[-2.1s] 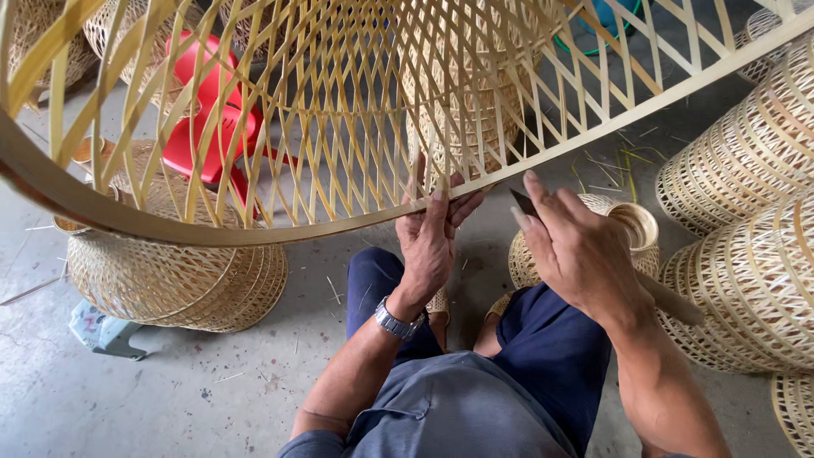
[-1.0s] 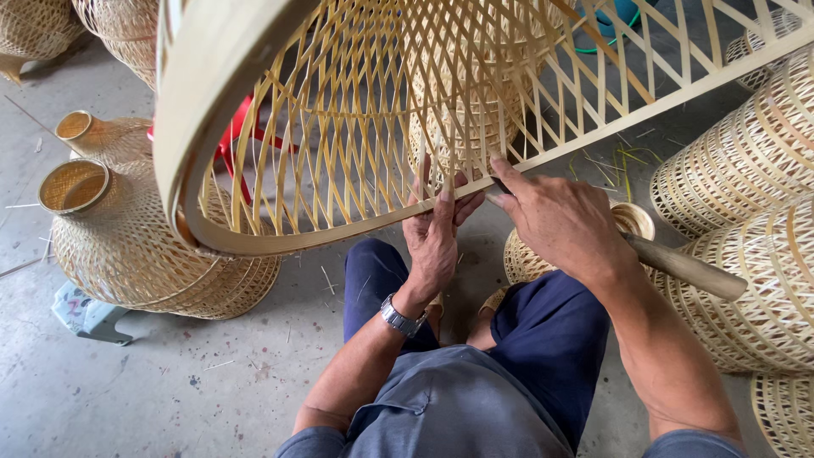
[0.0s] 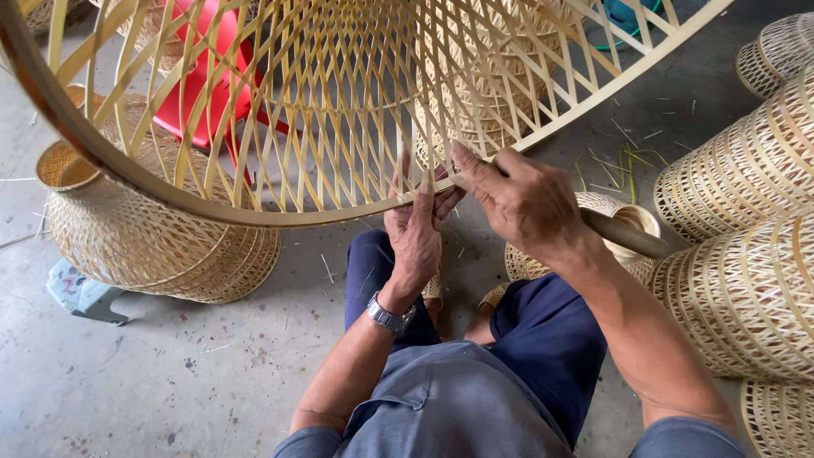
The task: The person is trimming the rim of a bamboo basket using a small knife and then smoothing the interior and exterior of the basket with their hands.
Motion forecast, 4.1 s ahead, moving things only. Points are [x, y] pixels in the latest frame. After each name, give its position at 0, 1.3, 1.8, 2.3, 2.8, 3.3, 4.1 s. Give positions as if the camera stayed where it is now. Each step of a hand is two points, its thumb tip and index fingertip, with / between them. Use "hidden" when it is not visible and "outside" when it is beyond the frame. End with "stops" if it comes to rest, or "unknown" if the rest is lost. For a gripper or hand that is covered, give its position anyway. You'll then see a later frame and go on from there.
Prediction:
open-weave bamboo basket: [350, 76] [351, 63] [345, 68] [346, 78] [370, 84] [369, 64] [394, 55]
knife with wooden handle: [593, 221] [614, 309] [508, 239] [493, 236] [510, 247] [531, 238] [566, 223]
left hand: [424, 187]/[405, 154] [417, 184]/[403, 145] [404, 192]/[401, 150] [392, 180]/[401, 146] [400, 184]/[403, 153] [395, 178]/[399, 150] [384, 181]/[388, 159]
right hand: [469, 187]/[452, 145] [497, 247]/[488, 205] [441, 217]/[436, 164] [424, 214]/[418, 169] [432, 199]/[418, 177] [433, 194]/[429, 165] [582, 140]/[581, 127]

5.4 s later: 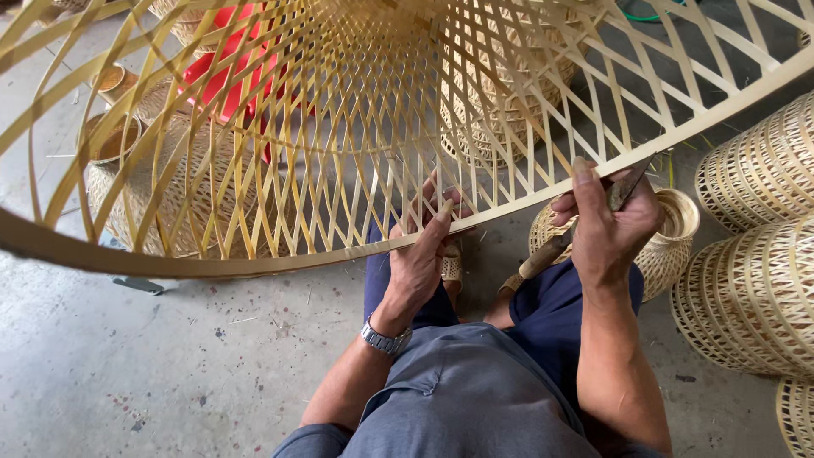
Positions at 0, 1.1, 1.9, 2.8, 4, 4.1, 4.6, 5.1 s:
open-weave bamboo basket: [375, 102] [375, 107] [379, 83] [455, 123] [455, 174] [454, 176] [433, 143] [386, 119]
knife with wooden handle: [567, 238] [564, 240] [557, 235] [589, 237] [575, 269] [573, 270] [584, 257] [516, 265]
left hand: [443, 213]/[433, 178] [449, 216]/[434, 178] [444, 214]/[434, 178] [467, 225]/[465, 208] [353, 213]/[349, 188] [352, 214]/[348, 189] [358, 222]/[346, 193] [354, 224]/[334, 202]
right hand: [584, 167]/[582, 172] [581, 176]/[579, 184] [576, 159]/[568, 168] [557, 111]/[562, 132] [562, 206]/[562, 201] [562, 207]/[563, 202] [561, 224]/[567, 187] [425, 221]/[449, 153]

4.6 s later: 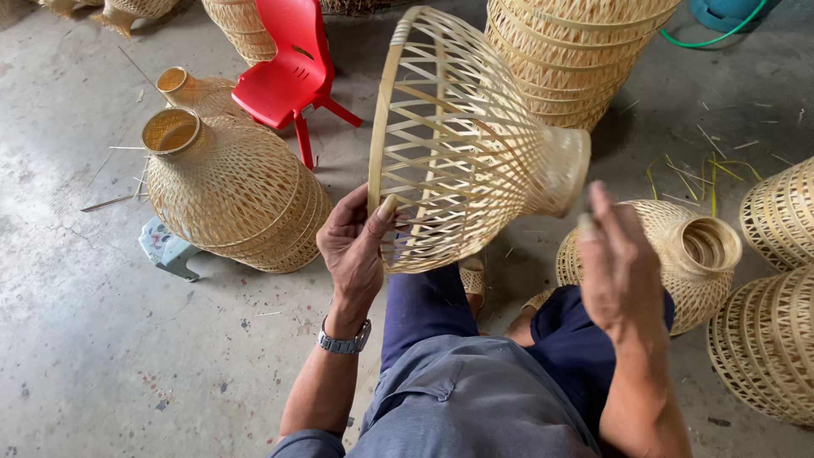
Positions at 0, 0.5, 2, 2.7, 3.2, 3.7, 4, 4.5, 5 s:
open-weave bamboo basket: [464, 140] [421, 114] [408, 93] [396, 98] [417, 98] [437, 101] [436, 98] [424, 97] [432, 99]
knife with wooden handle: [608, 261] [538, 262] [559, 224] [543, 215] [604, 213] [623, 202] [630, 199] [613, 217] [615, 215]
left hand: [387, 210]/[377, 183] [383, 212]/[366, 190] [358, 195]/[340, 173] [354, 190]/[338, 169] [350, 185]/[334, 162] [366, 192]/[351, 166] [370, 193]/[354, 168] stops
right hand: [586, 226]/[596, 191] [451, 214]/[479, 149] [431, 184]/[452, 102] [436, 171]/[428, 125] [460, 185]/[483, 167] [459, 177]/[482, 168] [458, 178]/[489, 176] [451, 177]/[477, 170] [452, 179]/[474, 173]

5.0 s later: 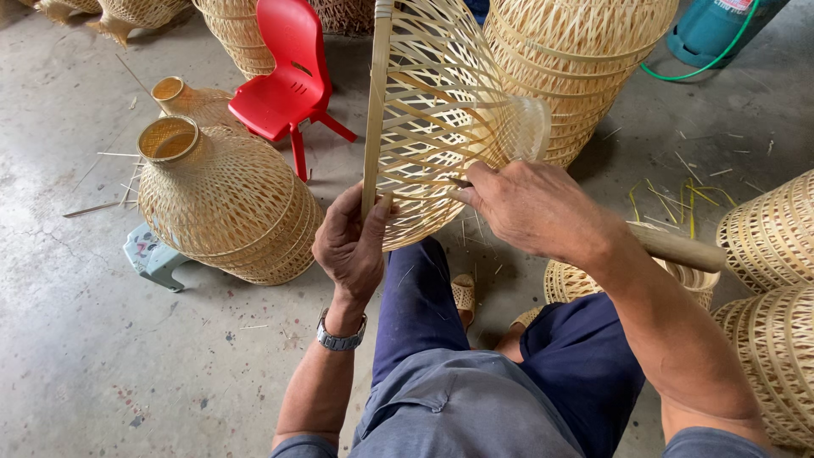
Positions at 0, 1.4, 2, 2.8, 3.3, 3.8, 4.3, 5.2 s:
open-weave bamboo basket: [445, 117] [386, 97] [382, 109] [392, 125] [431, 99] [445, 87] [447, 129] [434, 157]
knife with wooden handle: [617, 234] [606, 192] [601, 117] [590, 142] [601, 219] [575, 211] [604, 215] [598, 224]
left hand: [383, 209]/[368, 181] [291, 164]/[280, 141] [301, 127]/[299, 102] [313, 98]/[319, 75] [319, 138]/[316, 111] [284, 174]/[328, 151] [371, 192]/[406, 170] [393, 207]/[421, 193]
right hand: [462, 194]/[481, 189] [444, 189]/[449, 158] [448, 144]/[387, 119] [445, 163]/[392, 143] [571, 124]/[600, 113] [564, 129]/[562, 128] [571, 142]/[571, 132] [556, 153]/[555, 144]

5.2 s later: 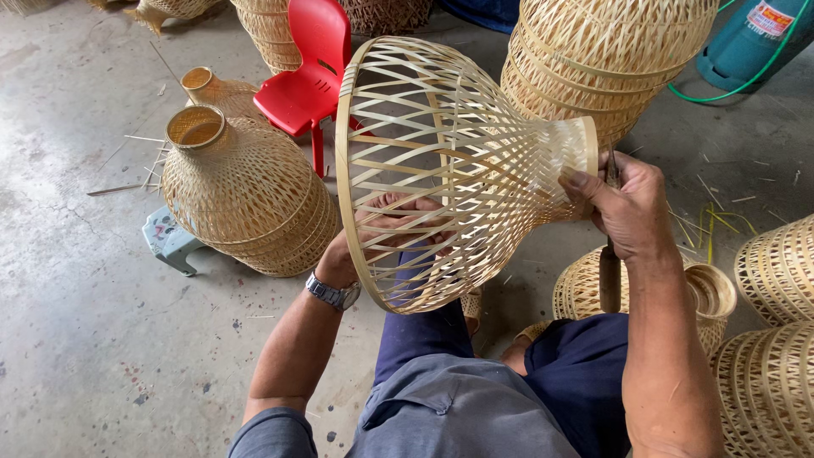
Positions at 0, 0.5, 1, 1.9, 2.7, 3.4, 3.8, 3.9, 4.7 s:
open-weave bamboo basket: [452, 172] [452, 175] [471, 174] [505, 153] [497, 149] [504, 144] [504, 147] [506, 147] [514, 123]
knife with wooden handle: [610, 249] [612, 249] [622, 252] [628, 265] [624, 274] [625, 274] [623, 275] [623, 276] [660, 243]
left hand: [408, 219]/[436, 206] [409, 198]/[447, 197] [407, 231]/[447, 216] [458, 224]/[440, 201] [455, 219]/[437, 197] [361, 191]/[341, 162] [388, 194]/[388, 172] [390, 196]/[386, 170] [353, 140]/[369, 133]
right hand: [573, 176]/[573, 167] [576, 179]/[576, 171] [585, 178]/[590, 175] [596, 192]/[605, 194] [592, 194]/[604, 206] [608, 195]/[617, 202] [610, 199]/[618, 200] [611, 199]/[618, 201] [612, 206]/[632, 224]

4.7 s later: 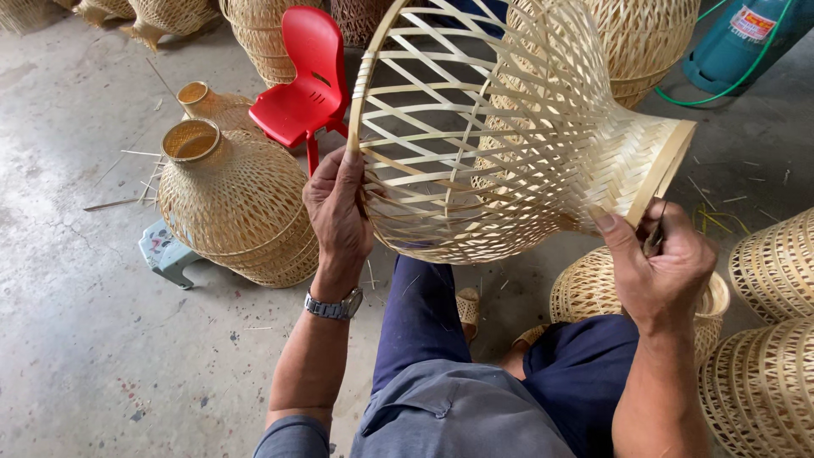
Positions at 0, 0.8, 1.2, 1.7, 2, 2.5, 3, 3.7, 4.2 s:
open-weave bamboo basket: [502, 134] [431, 55] [436, 60] [467, 86] [482, 115] [447, 86] [446, 76] [433, 78] [444, 77]
knife with wooden handle: [651, 248] [495, 244] [503, 239] [527, 231] [583, 256] [553, 285] [513, 262] [523, 239] [522, 238]
left hand: [346, 155]/[362, 148] [312, 150]/[322, 136] [317, 156]/[326, 142] [331, 154]/[338, 143] [338, 145]/[346, 135] [324, 127]/[333, 119] [350, 156]/[356, 147] [317, 149]/[327, 141] [314, 150]/[327, 142]
right hand: [602, 212]/[624, 230] [454, 172]/[502, 107] [458, 166]/[487, 115] [471, 194]/[490, 159] [501, 219]/[490, 184] [490, 239]/[504, 193] [472, 176]/[510, 117] [489, 195]/[518, 141] [468, 187]/[514, 121]

